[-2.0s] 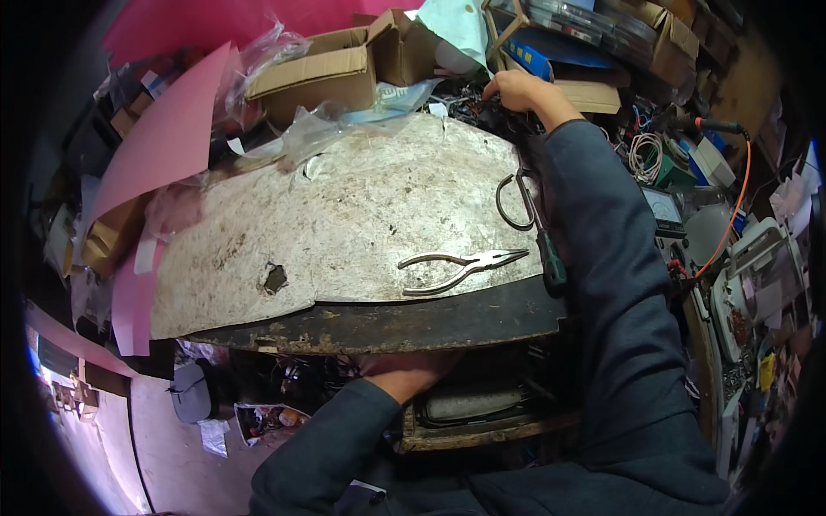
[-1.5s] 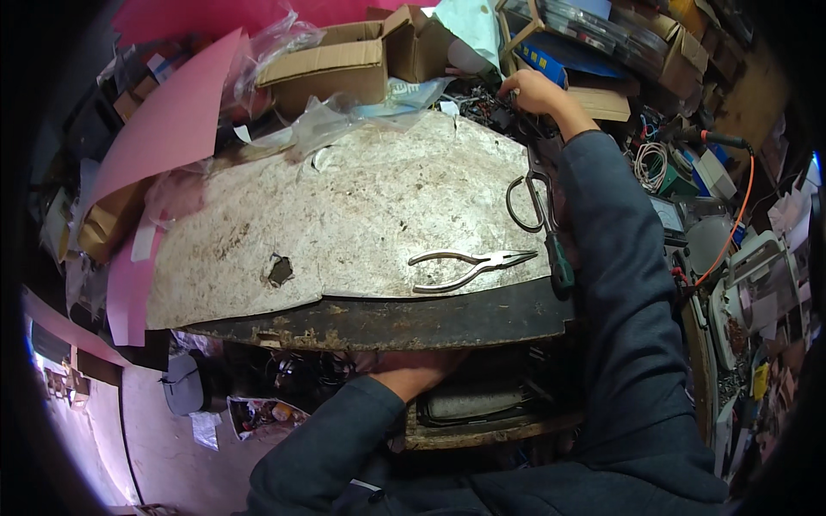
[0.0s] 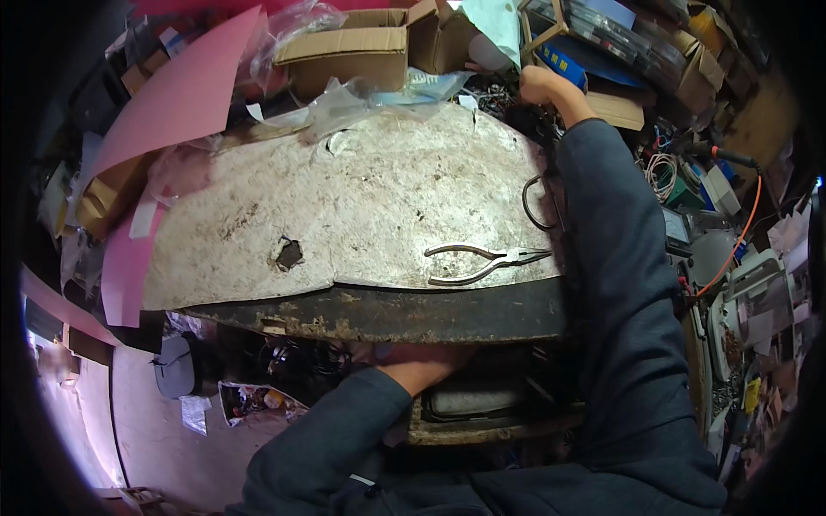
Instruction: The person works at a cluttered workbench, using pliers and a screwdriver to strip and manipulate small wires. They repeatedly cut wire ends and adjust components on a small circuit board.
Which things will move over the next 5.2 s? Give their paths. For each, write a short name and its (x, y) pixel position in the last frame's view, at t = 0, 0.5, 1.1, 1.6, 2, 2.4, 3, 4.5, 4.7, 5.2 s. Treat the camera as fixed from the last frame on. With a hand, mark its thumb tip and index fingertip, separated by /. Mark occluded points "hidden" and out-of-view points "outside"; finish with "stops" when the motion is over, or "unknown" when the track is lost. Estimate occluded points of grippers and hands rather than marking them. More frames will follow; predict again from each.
short thin red wire: hidden hidden hidden (513, 80) (516, 85) (505, 146) hidden (498, 362) (500, 360) (493, 360)
left hand: (445, 320)/(468, 296) (451, 318)/(472, 298) (456, 322)/(469, 296) (461, 324)/(468, 299) (455, 321)/(468, 295) (483, 335)/(474, 304) (484, 331)/(477, 306) (479, 362)/(488, 365) (480, 367)/(488, 374) (464, 362)/(477, 359)
right hand: (524, 95)/(526, 93) (521, 87)/(514, 84) (501, 96)/(500, 95) (516, 76)/(519, 83) (516, 85)/(517, 91) (515, 137)/(514, 141) (599, 151)/(593, 146) (528, 354)/(524, 351) (531, 348)/(526, 347) (519, 355)/(516, 355)

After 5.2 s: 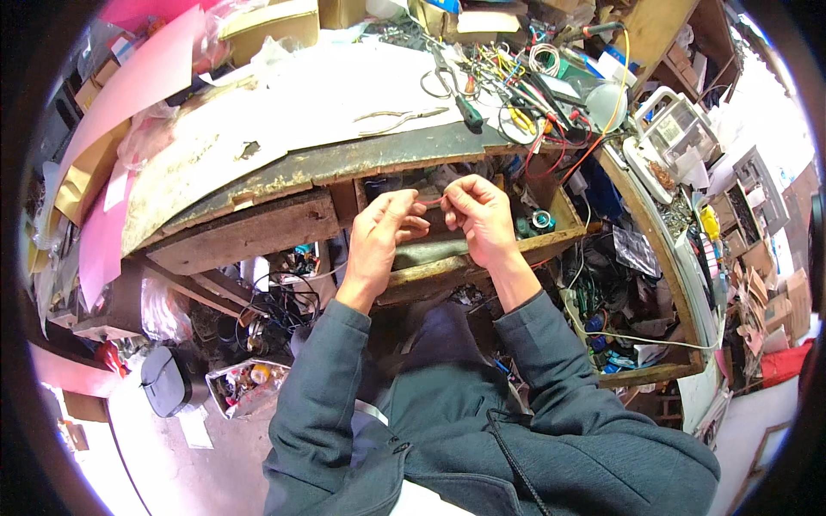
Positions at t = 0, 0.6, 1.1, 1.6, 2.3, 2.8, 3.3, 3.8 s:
metal needle-nose pliers: (403, 117) (403, 117) (403, 117) (403, 117) (383, 73) (384, 198) (405, 220) (423, 214)
short thin red wire: (432, 200) (440, 206) (431, 206) (435, 198) (447, 194) (443, 187) (440, 185) (449, 190)
left hand: (406, 197)/(418, 199) (428, 216)/(428, 215) (429, 215)/(433, 220) (428, 158)/(426, 147) (380, 85)/(362, 90) (383, 207)/(384, 222) (406, 233)/(386, 244) (420, 233)/(398, 229)
right hand: (452, 188)/(450, 192) (455, 187)/(454, 194) (437, 205)/(434, 206) (440, 198)/(440, 204) (438, 193)/(435, 194) (459, 187)/(455, 182) (450, 192)/(450, 187) (444, 199)/(449, 196)

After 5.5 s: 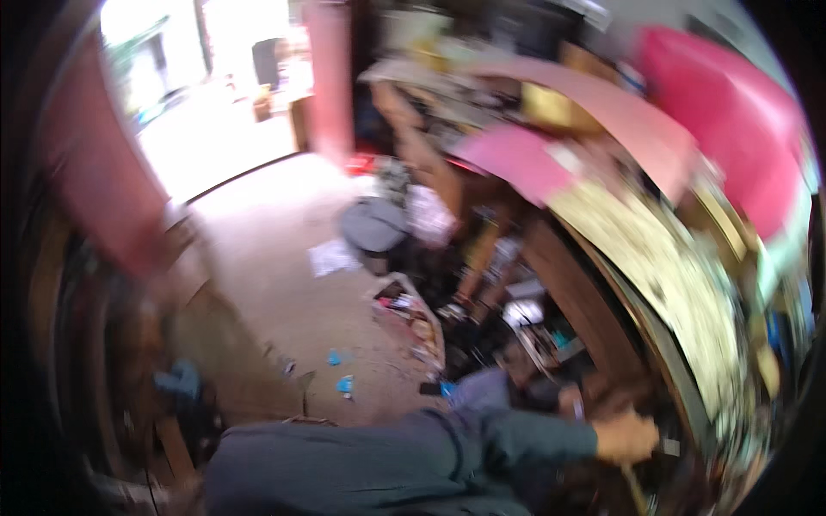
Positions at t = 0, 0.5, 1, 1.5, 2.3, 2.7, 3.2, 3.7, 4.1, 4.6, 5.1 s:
metal needle-nose pliers: hidden (657, 433) (661, 433) (655, 433) (650, 432) (651, 430) (653, 425) (653, 419) (652, 414) stops
yellow-handled wire cutters: hidden (758, 442) (700, 456) (670, 456) (665, 455) (665, 452) (675, 443) (678, 410) (669, 439) (685, 437) (683, 438)
short thin red wire: hidden hidden (681, 439) (669, 441) (664, 439) (667, 435) (678, 424) (680, 419) (681, 414) (678, 419) (673, 419)
left hand: (639, 456)/(636, 448) (641, 442)/(643, 428) (643, 436)/(646, 425) (640, 435)/(641, 426) (638, 436)/(637, 427) (638, 435)/(638, 426) (643, 428)/(644, 421) (637, 435)/(641, 423) (642, 423)/(644, 420) stops

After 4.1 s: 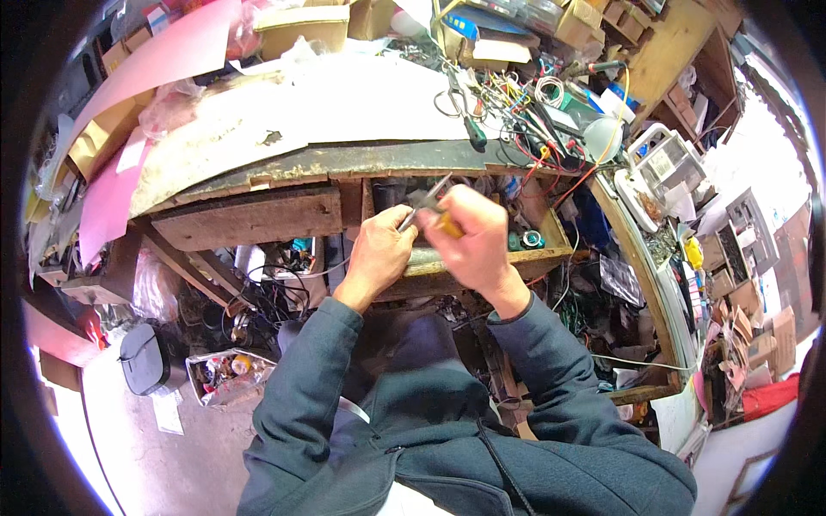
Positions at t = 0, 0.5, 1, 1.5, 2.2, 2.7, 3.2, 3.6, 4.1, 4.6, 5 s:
metal needle-nose pliers: (416, 213) (423, 209) (421, 206) (424, 209) (441, 201) (437, 198) (416, 203) (424, 208) (414, 205) (413, 204) (424, 207)
yellow-handled wire cutters: (443, 222) (476, 192) (476, 194) (476, 195) (494, 188) (477, 169) (454, 182) (460, 183) (457, 178) (455, 180) (464, 187)
short thin red wire: (450, 178) (451, 185) (446, 191) (445, 196) hidden hidden hidden (448, 182) (433, 187) (432, 186) (443, 184)
left hand: (420, 227)/(420, 222) (424, 223)/(422, 223) (422, 226)/(424, 217) (423, 228)/(419, 229) (447, 217)/(437, 221) (444, 214)/(435, 217) (422, 222)/(419, 216) (427, 222)/(422, 234) (424, 220)/(419, 235) (422, 220)/(426, 228) (428, 225)/(435, 226)
right hand: (434, 220)/(446, 219) (448, 197)/(459, 198) (451, 196)/(460, 200) (453, 200)/(461, 205) (477, 185)/(479, 188) (463, 171)/(470, 176) (439, 181)/(442, 178) (446, 188)/(447, 191) (441, 181)/(441, 182) (437, 184)/(438, 184) (447, 185)/(447, 188)

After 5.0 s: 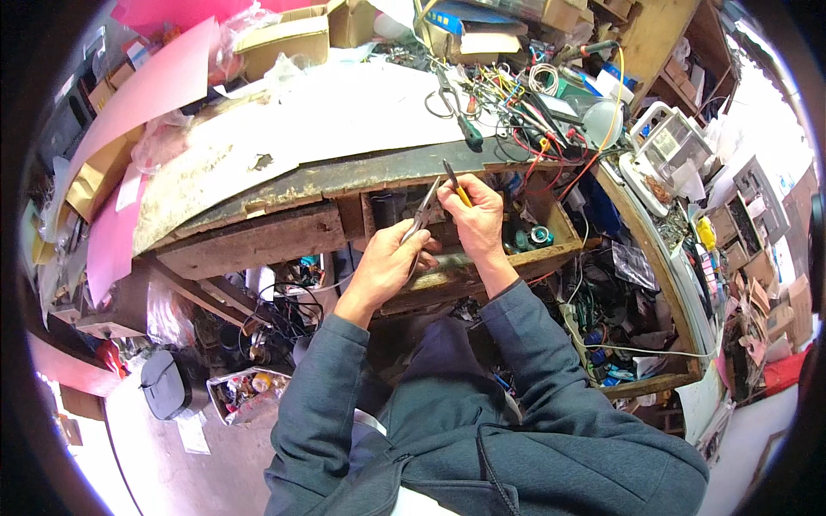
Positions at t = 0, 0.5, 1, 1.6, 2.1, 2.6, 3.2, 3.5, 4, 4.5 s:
metal needle-nose pliers: (421, 215) (396, 188) (379, 143) (364, 155) stops
yellow-handled wire cutters: (460, 191) (469, 186) (459, 187) (444, 205) (443, 205) (443, 208) (440, 209) (437, 211) stops
short thin red wire: (438, 190) (444, 198) (432, 200) (418, 208) (419, 224) (419, 221) (415, 209) (415, 216) (414, 222) (412, 214)
left hand: (427, 234)/(434, 234) (402, 205)/(407, 201) (381, 150)/(363, 139) (423, 212)/(428, 213) (419, 235)/(416, 230) (414, 232)/(418, 227) (410, 227)/(410, 220) (415, 231)/(413, 224) (410, 234)/(410, 225) (411, 224)/(407, 213)
right hand: (441, 191)/(443, 193) (450, 186)/(450, 190) (442, 191)/(442, 193) (424, 205)/(423, 206) (426, 207)/(429, 211) (424, 213)/(425, 216) (424, 217)/(420, 216) stops

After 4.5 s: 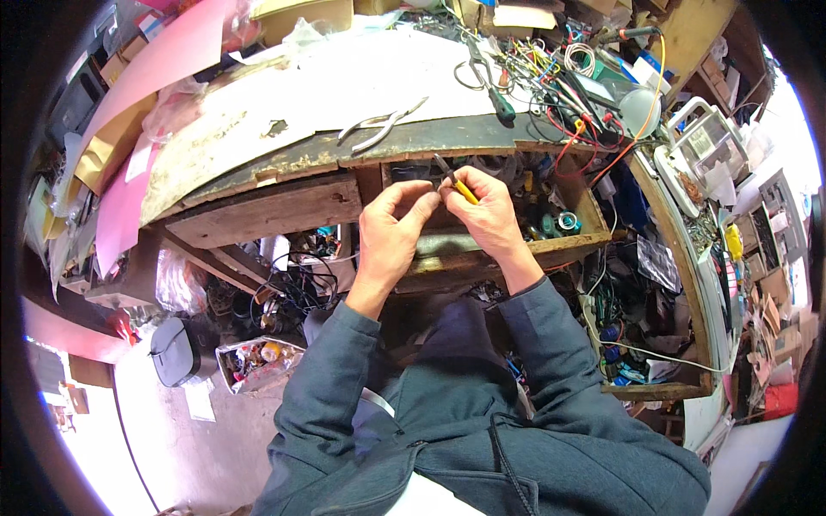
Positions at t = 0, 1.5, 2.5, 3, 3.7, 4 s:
yellow-handled wire cutters: (461, 187) (454, 195) stops
short thin red wire: (439, 188) (428, 196) stops
left hand: (437, 198)/(433, 187) (418, 193)/(424, 201) (424, 209)/(422, 204) stops
right hand: (445, 193)/(446, 195) (435, 202)/(438, 193) (435, 210)/(442, 207) stops

